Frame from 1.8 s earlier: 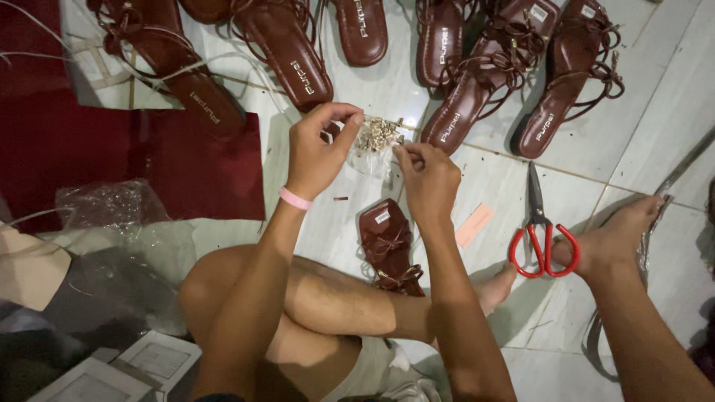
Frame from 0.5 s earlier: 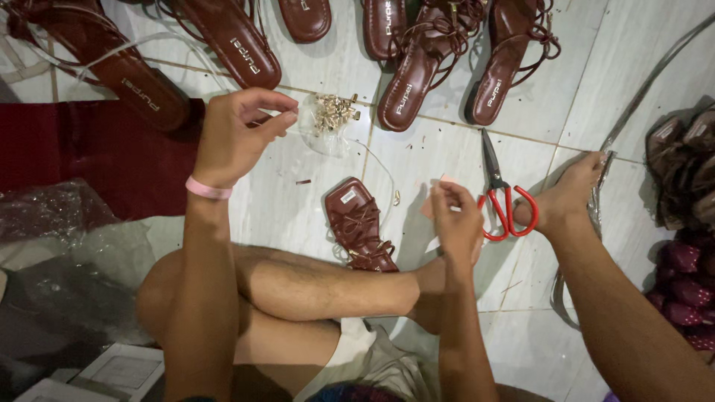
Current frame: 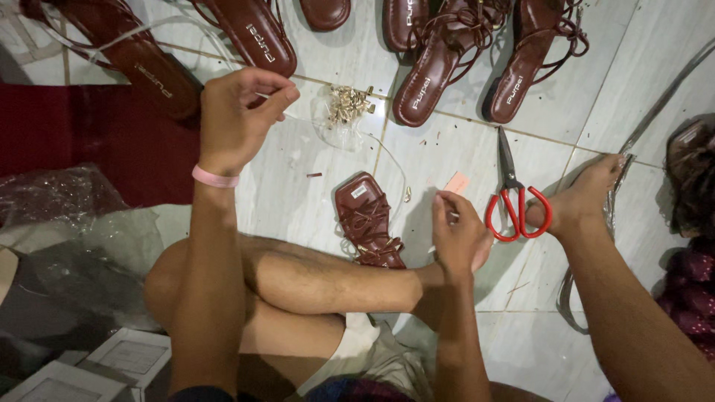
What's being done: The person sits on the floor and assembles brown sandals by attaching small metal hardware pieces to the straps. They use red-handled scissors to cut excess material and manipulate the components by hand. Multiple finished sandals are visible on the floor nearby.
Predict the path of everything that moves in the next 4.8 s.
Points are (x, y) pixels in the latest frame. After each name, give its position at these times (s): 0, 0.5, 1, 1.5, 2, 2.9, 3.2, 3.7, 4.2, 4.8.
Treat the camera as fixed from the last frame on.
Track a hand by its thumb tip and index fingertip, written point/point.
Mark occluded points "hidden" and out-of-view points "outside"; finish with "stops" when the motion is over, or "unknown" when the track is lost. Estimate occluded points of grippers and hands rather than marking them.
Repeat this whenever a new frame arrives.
small gold metal end cap: hidden hidden hidden hidden hidden (367, 193) (364, 198) (360, 207) stops
left hand: (292, 92)/(286, 87) (299, 106)/(295, 96) (320, 113)/(318, 103) (324, 128)/(320, 119) (343, 164)/(341, 155) (357, 194)/(359, 191) (347, 195)/(346, 191) (348, 204)/(351, 202) (351, 210)/(353, 209) (355, 212)/(354, 210)
right hand: (437, 199)/(442, 194) (462, 216)/(471, 210) (513, 268)/(520, 273) (443, 201)/(459, 190) (442, 192)/(448, 191) (368, 195)/(372, 194) (365, 217)/(369, 200) (366, 217)/(371, 209) stops

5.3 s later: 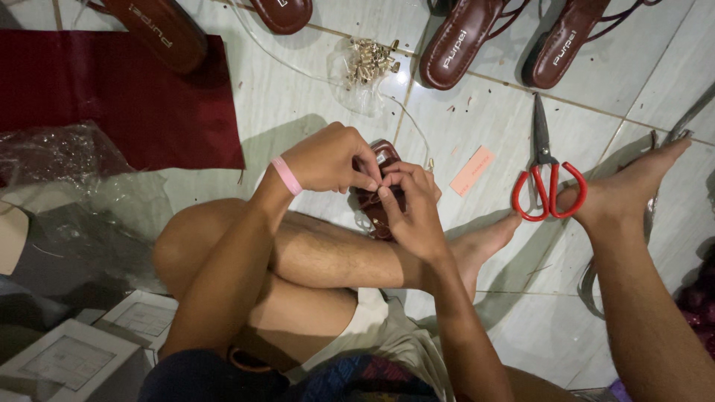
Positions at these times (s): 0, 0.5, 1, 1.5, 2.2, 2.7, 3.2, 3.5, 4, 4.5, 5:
left hand: (371, 189)/(375, 183) (371, 180)/(382, 166) (371, 190)/(383, 177) (368, 186)/(371, 176) (368, 183)/(373, 181) stops

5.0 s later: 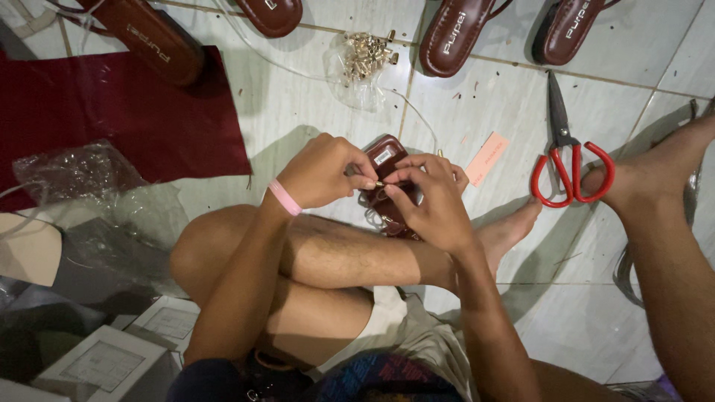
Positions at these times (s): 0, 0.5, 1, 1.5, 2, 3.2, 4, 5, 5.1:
brown strappy sandal: (387, 190) (386, 189) (385, 188) (386, 188) (393, 189) (399, 203) (405, 191) (376, 191) (388, 200)
left hand: (370, 186)/(371, 181) (371, 184)/(371, 182) (362, 182)/(369, 182) (370, 186)/(371, 181) (365, 184)/(368, 171) (386, 170)/(380, 147) (389, 157)/(380, 137) (360, 132)/(367, 121) (366, 138)/(369, 125)
right hand: (389, 193)/(393, 183) (387, 190)/(391, 185) (383, 190)/(391, 182) (387, 190)/(390, 183) (404, 189)/(412, 171) (481, 150)/(483, 146) (517, 128)/(513, 120) (504, 137)/(506, 119) (497, 137)/(503, 118)

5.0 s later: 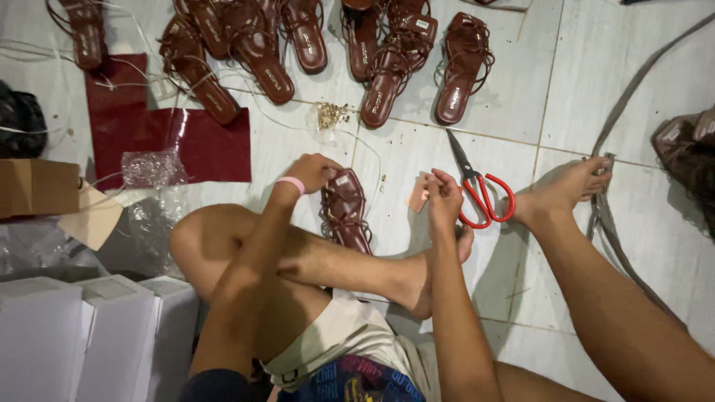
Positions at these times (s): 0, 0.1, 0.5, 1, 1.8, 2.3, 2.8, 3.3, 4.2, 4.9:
red-handled scissors: (471, 180) (471, 180) (471, 180) (471, 180) (471, 176) (432, 188) (426, 173) (428, 173) (409, 205) (399, 203)
thin white cord: (290, 127) (290, 127) (294, 112) (291, 114) (296, 106) stops
left hand: (336, 172)/(342, 168) (339, 173)/(342, 168) (387, 183)/(396, 171) (395, 184)/(400, 182) (389, 147)/(394, 148) (390, 149)/(394, 151) (392, 155)/(394, 156) stops
right hand: (432, 178)/(434, 170) (427, 178)/(433, 170) (399, 191)/(412, 174) (400, 193)/(415, 174) (466, 192)/(485, 176) (413, 190)/(418, 192) (399, 169)/(411, 179) (404, 171)/(411, 179) (403, 207)/(395, 210) (384, 217)/(395, 208)

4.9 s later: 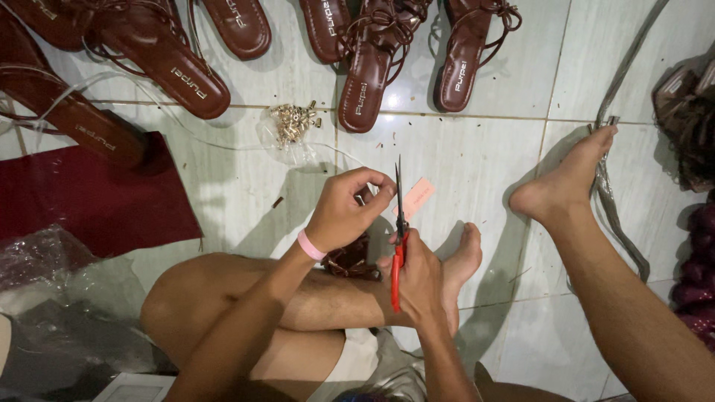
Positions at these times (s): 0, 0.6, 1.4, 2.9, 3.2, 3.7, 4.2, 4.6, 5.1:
red-handled scissors: (401, 232) (405, 235) (400, 245) (429, 226) (447, 199) (445, 185) (438, 181) stops
left hand: (389, 193)/(391, 190) (392, 198)/(392, 193) (389, 203)/(391, 205) (376, 189)/(369, 189) (379, 190)/(378, 174) (366, 170)/(372, 162) (344, 156)/(346, 146) (349, 201)/(349, 197) (347, 234)/(347, 233)
right hand: (388, 257)/(399, 241) (394, 259)/(407, 252) (389, 260)/(402, 261) (419, 236)/(420, 239) (437, 212)/(438, 216) (431, 201)/(449, 202) (388, 208)/(395, 193) (379, 199)/(381, 189) (393, 216)/(388, 206)

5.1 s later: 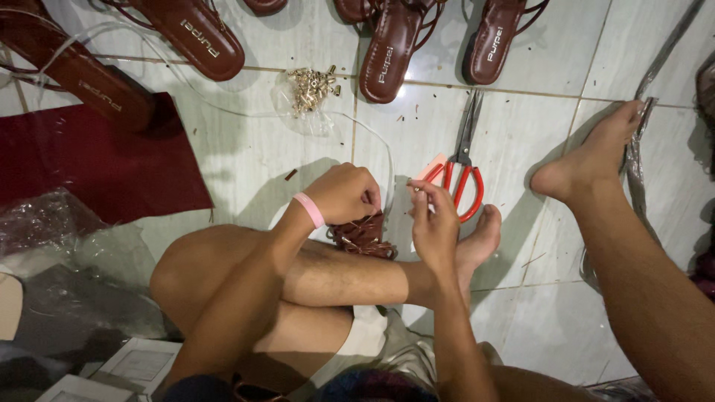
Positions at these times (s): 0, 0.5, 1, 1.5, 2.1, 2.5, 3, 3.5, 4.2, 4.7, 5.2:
brown strappy sandal: (360, 227) (367, 221) (364, 214) (364, 213) (365, 213) (369, 214) (369, 217) (372, 219) (378, 224) (372, 218) (374, 217)
left hand: (372, 209)/(372, 207) (372, 212)/(375, 208) (377, 210)/(376, 204) (379, 212)/(378, 209) (372, 210)/(374, 207) (373, 214)/(367, 184) (373, 214)/(367, 181) (379, 220)/(375, 217) (377, 224)/(379, 221) stops
right hand: (420, 193)/(415, 183) (394, 207)/(390, 196) (389, 208)/(384, 197) (386, 209)/(380, 199) (390, 211)/(385, 204) (396, 213)/(390, 203) (391, 223)/(390, 214) (392, 218)/(393, 211) (402, 207)/(401, 193) (394, 210)/(391, 199) (386, 216)/(382, 206)

